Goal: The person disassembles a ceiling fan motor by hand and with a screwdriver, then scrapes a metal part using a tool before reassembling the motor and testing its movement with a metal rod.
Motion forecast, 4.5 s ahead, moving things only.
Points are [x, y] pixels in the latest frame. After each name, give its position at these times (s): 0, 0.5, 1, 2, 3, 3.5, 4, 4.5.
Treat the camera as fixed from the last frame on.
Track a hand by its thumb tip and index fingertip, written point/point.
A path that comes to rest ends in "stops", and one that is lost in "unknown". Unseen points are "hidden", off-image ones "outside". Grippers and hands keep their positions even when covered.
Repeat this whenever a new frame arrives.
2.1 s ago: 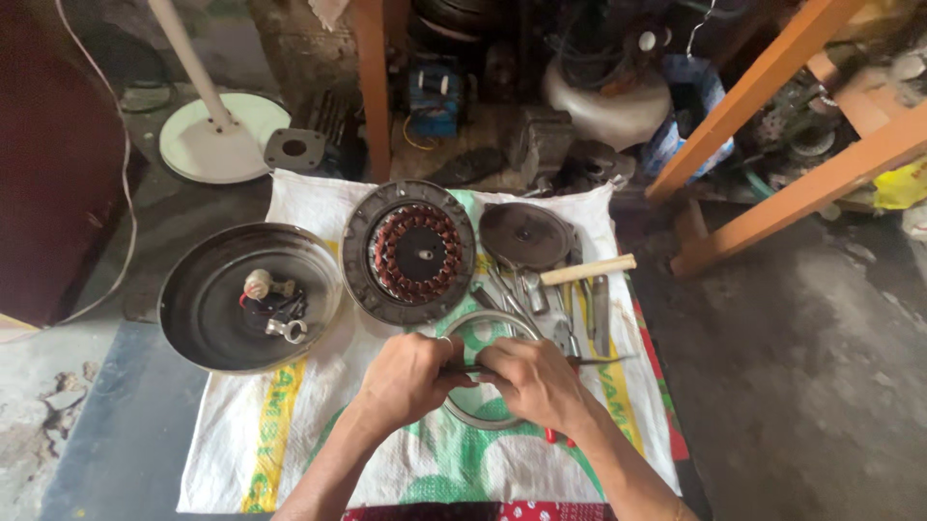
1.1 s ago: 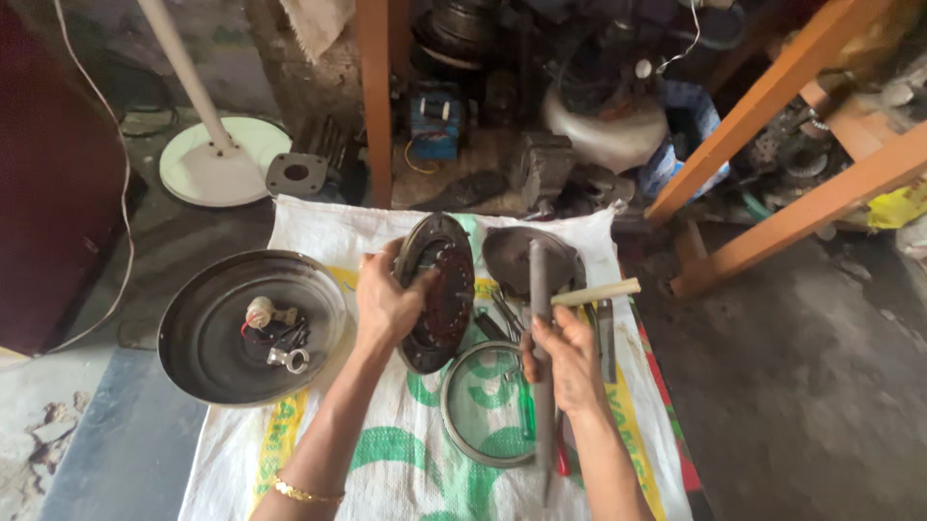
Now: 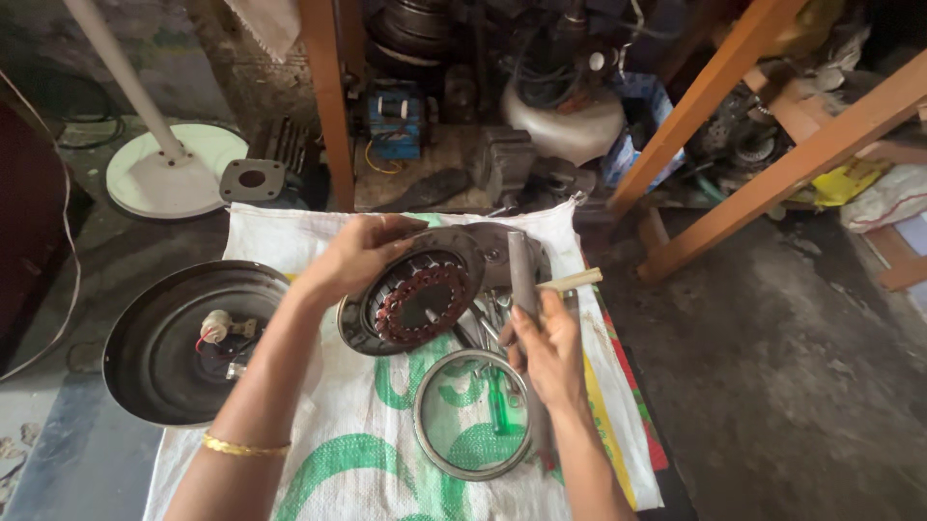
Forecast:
fan motor stator with copper windings on round cover: [413, 291] [415, 291] [405, 289] [413, 268] stops
long metal file: [530, 347] [525, 332] [506, 319] [514, 345] [519, 314] [519, 318] [515, 319] [524, 327]
left hand: [415, 246]/[426, 228] [408, 237]/[421, 232] [391, 232]/[392, 230] [411, 276]/[377, 210] [415, 277]/[371, 212] [412, 282]/[374, 219] [392, 230]/[365, 210] [408, 240]/[363, 213]
right hand: [513, 305]/[513, 303] [501, 303]/[503, 287] [463, 294]/[475, 282] [472, 309]/[473, 289] [468, 288]/[470, 273] [467, 293]/[469, 279] [466, 295]/[471, 281] [480, 299]/[484, 284]

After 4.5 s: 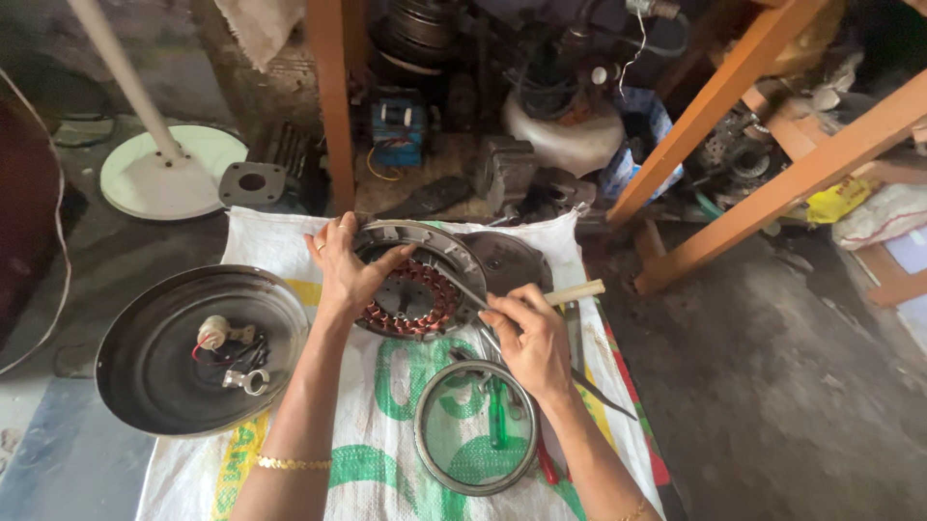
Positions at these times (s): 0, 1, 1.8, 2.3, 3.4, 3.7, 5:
long metal file: [529, 342] [508, 338] [510, 347] [504, 341] stops
right hand: [484, 313]/[488, 298] [481, 318]/[480, 306] [485, 329]/[484, 315] [469, 322]/[473, 311] [473, 322]/[476, 311] [470, 321]/[473, 306] [475, 321]/[483, 310]

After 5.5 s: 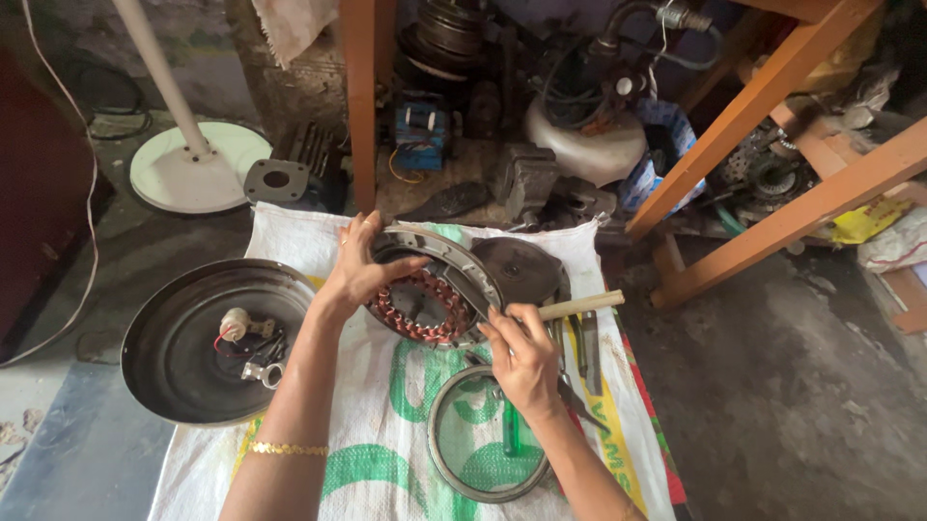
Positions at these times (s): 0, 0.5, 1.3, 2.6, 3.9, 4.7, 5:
long metal file: [521, 344] [522, 337] [489, 393] [478, 403] stops
right hand: [490, 322]/[490, 310] [487, 320]/[485, 307] [440, 402]/[444, 380] [438, 296]/[441, 264] [479, 343]/[497, 338] [453, 277]/[455, 270] [452, 280]/[445, 263]

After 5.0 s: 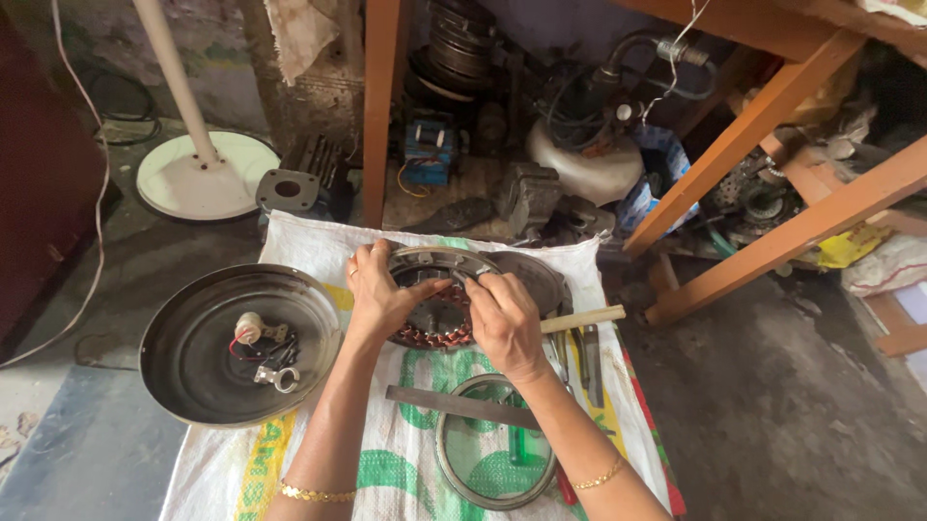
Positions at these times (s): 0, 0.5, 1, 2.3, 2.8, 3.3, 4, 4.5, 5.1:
right hand: [475, 294]/[470, 277] [464, 292]/[457, 275] [458, 286]/[448, 277] [463, 290]/[459, 282] [458, 277]/[451, 266] [461, 279]/[458, 266] [458, 289]/[446, 274] [475, 284]/[474, 272] [465, 275]/[460, 269]

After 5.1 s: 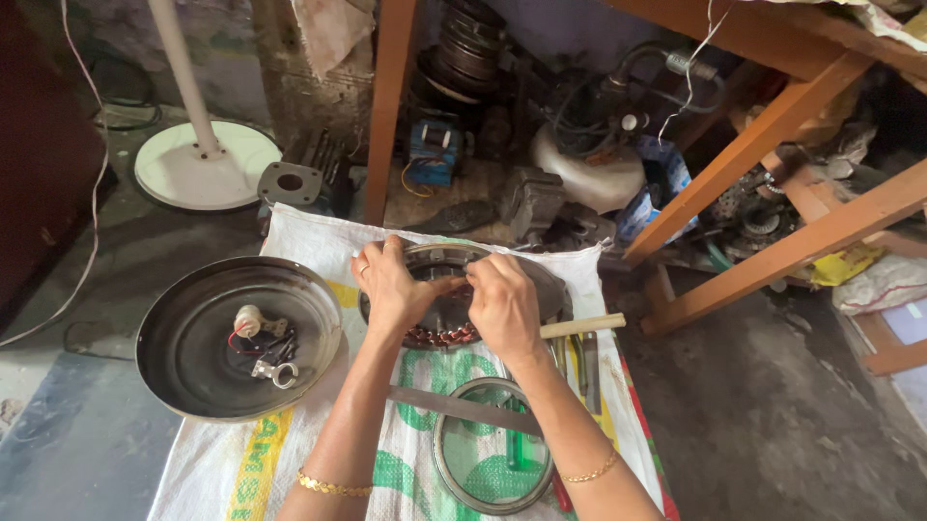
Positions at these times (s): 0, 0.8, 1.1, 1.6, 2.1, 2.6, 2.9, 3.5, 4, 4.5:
long metal file: [495, 417] [495, 417] [495, 417] [495, 417] [505, 420] [554, 357] [550, 358] [544, 346] [552, 361] [551, 366]
small flat metal scraper: hidden hidden [562, 281] [513, 366] hidden hidden hidden hidden hidden hidden
left hand: [456, 284]/[397, 240] [458, 288]/[397, 244] [451, 280]/[397, 244] [433, 294]/[398, 265] [456, 268]/[401, 240] [457, 272]/[399, 237] [455, 274]/[400, 235] [453, 274]/[403, 238] [458, 275]/[405, 232] [455, 274]/[410, 240]
right hand: [475, 276]/[470, 270] [476, 278]/[466, 272] [554, 283]/[560, 274] [502, 393]/[512, 383] [456, 426]/[451, 400] [520, 347]/[522, 324] [517, 348]/[520, 324] [514, 339]/[513, 317] [520, 350]/[522, 327] [519, 357]/[521, 336]

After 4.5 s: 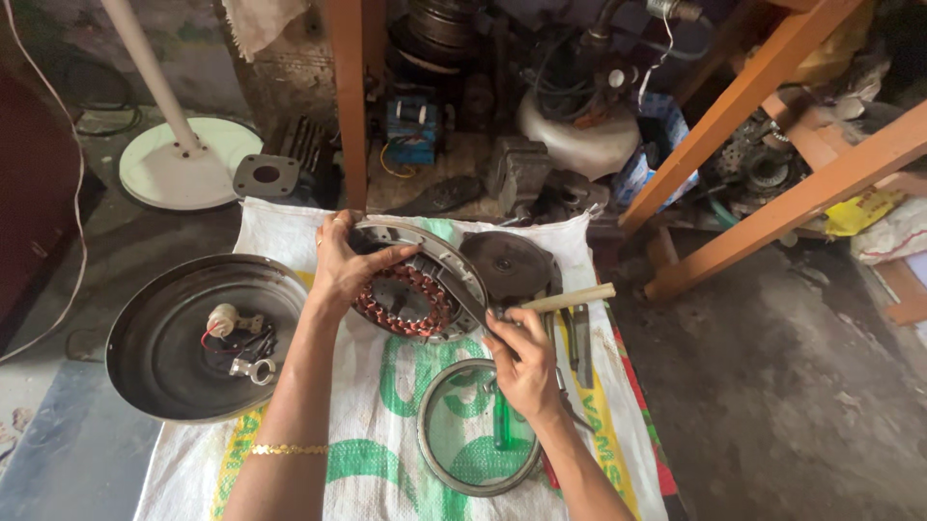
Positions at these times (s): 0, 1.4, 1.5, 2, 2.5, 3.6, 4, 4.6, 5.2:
long metal file: [511, 346] [499, 334] [497, 330] [519, 309] [486, 300] [501, 360] [496, 356] [495, 352] [499, 360]
left hand: [415, 255]/[368, 223] [413, 254]/[366, 224] [409, 253]/[365, 226] [397, 248]/[373, 229] [402, 248]/[356, 208] [397, 248]/[362, 220] stops
right hand: [487, 337]/[487, 315] [473, 323]/[473, 305] [473, 321]/[472, 300] [470, 288]/[492, 263] [447, 271]/[466, 258] [456, 330]/[457, 295] [450, 319]/[451, 288] [451, 320]/[452, 287] [460, 334]/[461, 303]

